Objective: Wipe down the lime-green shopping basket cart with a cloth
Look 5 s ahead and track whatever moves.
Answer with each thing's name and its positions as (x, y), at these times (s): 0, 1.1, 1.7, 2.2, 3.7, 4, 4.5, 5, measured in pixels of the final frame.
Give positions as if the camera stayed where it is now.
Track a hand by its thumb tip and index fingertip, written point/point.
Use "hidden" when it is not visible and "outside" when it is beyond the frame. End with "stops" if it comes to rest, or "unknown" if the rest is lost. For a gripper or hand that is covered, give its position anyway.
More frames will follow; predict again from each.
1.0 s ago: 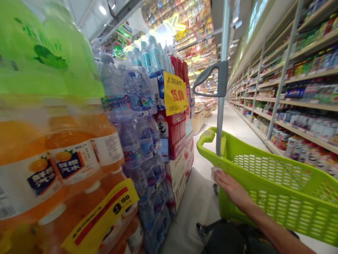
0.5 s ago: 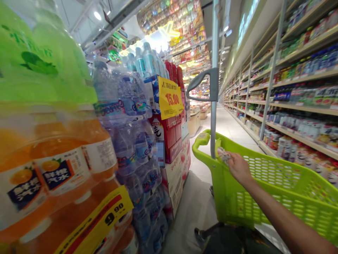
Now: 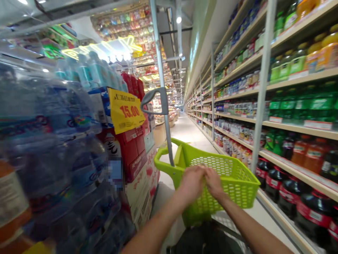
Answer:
lime-green shopping basket cart: (207, 182) (207, 184) (211, 190) (213, 192) (226, 195) stops
small whitish cloth: (203, 169) (219, 175) (211, 168) (169, 154) (228, 183) (247, 181) (229, 183) (220, 185)
left hand: (196, 177)/(198, 171) (185, 186)/(187, 169) (180, 182)/(185, 171) (166, 182)/(168, 163) (179, 181)/(178, 166) (180, 181)/(179, 166) (179, 183)/(177, 167) (178, 186)/(177, 167)
right hand: (204, 174)/(198, 171) (221, 176)/(216, 176) (214, 167)/(208, 160) (170, 163)/(164, 160) (234, 188)/(226, 183) (244, 191)/(233, 184) (234, 189)/(224, 181) (226, 179)/(222, 181)

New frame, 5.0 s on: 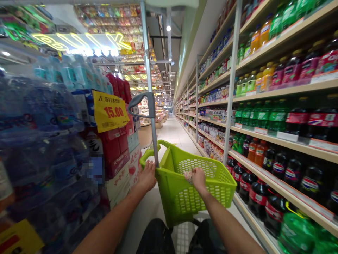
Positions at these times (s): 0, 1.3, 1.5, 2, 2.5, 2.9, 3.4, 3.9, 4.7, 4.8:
lime-green shopping basket cart: (190, 183) (192, 183) (193, 182) (188, 178) (173, 172) (164, 173) (164, 175) (165, 175) (162, 176) (162, 176)
small whitish cloth: (189, 176) (183, 175) (162, 172) (176, 174) (173, 165) (182, 159) (182, 158) (168, 154) (180, 160) (166, 157)
left hand: (154, 177)/(155, 162) (158, 176)/(159, 164) (152, 170)/(154, 165) (158, 169)/(158, 166) (167, 168)/(170, 166) (170, 167)/(166, 155) (151, 172)/(157, 158) (168, 159)/(169, 150) (177, 163)/(180, 159) (164, 162)/(167, 157)
right hand: (194, 171)/(191, 172) (188, 177)/(183, 173) (171, 176)/(164, 168) (181, 170)/(176, 165) (173, 166)/(170, 160) (183, 160)/(178, 158) (185, 160)/(181, 161) (168, 150)/(163, 151) (185, 157)/(188, 148) (186, 157)/(190, 148)

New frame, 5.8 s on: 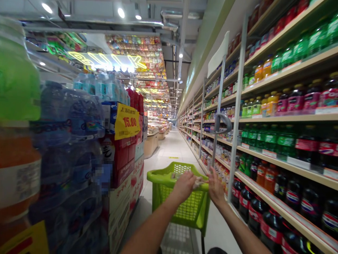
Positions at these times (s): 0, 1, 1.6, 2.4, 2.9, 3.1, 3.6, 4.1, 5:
small whitish cloth: (196, 183) (177, 171) (179, 176) (161, 169) (157, 170) (179, 177) (155, 168) (163, 171) (189, 177)
left hand: (192, 184)/(196, 180) (174, 175)/(177, 171) (178, 179)/(180, 172) (162, 174)/(165, 170) (156, 174)/(161, 169) (172, 180)/(177, 173) (153, 173)/(159, 166) (163, 175)/(170, 170) (184, 178)/(189, 173)
right hand: (211, 175)/(211, 167) (199, 179)/(197, 173) (200, 180)/(197, 174) (198, 182)/(196, 176) (199, 183)/(196, 176) (199, 183)/(196, 177) (196, 184)/(194, 177) (200, 184)/(197, 178) (200, 185)/(197, 176)

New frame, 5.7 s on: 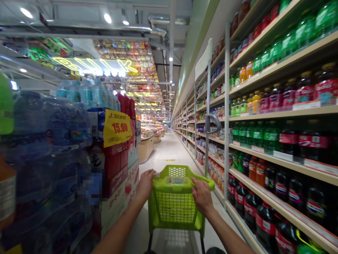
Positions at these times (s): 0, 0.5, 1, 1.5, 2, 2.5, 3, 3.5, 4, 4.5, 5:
small whitish cloth: (156, 175) (170, 176) (184, 180) (181, 174) (176, 183) (181, 184) (174, 183) (186, 181) (189, 179) (195, 177) (180, 179)
left hand: (154, 177)/(159, 172) (168, 179)/(173, 175) (180, 181)/(185, 177) (177, 170)/(181, 165) (162, 180)/(162, 177) (163, 185)/(160, 177) (167, 185)/(164, 177) stops
right hand: (193, 187)/(190, 178) (194, 188)/(191, 178) (194, 188)/(191, 178) (182, 179)/(181, 167) (178, 186)/(171, 183) (184, 186)/(178, 181) (175, 185)/(170, 182) (185, 181)/(181, 177) (189, 182)/(189, 172) (198, 181)/(194, 180) (187, 184)/(182, 182)

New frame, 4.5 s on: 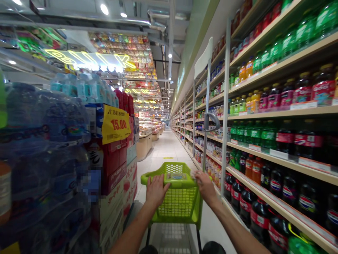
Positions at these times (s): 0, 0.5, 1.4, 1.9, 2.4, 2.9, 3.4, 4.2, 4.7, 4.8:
small whitish cloth: (194, 174) (180, 176) (178, 176) (180, 176) (185, 176) (175, 177) (181, 174) (183, 175) (178, 175) (186, 175)
left hand: (168, 182)/(164, 175) (166, 182)/(163, 175) (174, 183)/(169, 176) (170, 181)/(163, 182) (171, 182)/(163, 183) (166, 182)/(160, 182) (174, 184)/(169, 169) (185, 178)/(183, 176) (175, 175)/(175, 169) (185, 178)/(186, 171)
right hand: (198, 178)/(194, 178) (187, 181)/(182, 179) (183, 181)/(178, 178) (186, 182)/(180, 177) (191, 182)/(186, 176) (182, 182)/(176, 177) (188, 172)/(184, 169) (194, 175)/(193, 168) (188, 178)/(187, 170) (188, 179)/(186, 170)

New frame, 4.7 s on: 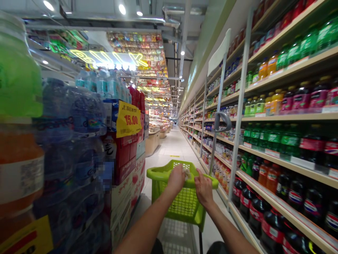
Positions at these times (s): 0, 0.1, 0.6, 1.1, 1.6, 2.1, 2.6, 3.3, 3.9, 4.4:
small whitish cloth: (186, 173) (195, 174) (192, 176) (195, 177) (193, 178) (195, 178) (194, 177) (173, 170) stops
left hand: (183, 173)/(184, 167) (194, 177)/(195, 170) (189, 178)/(190, 175) (192, 179)/(194, 177) (190, 178)/(192, 176) (190, 178)/(193, 178) (192, 179)/(196, 178) (170, 172)/(173, 171) (168, 171)/(172, 170) (170, 172)/(174, 172)

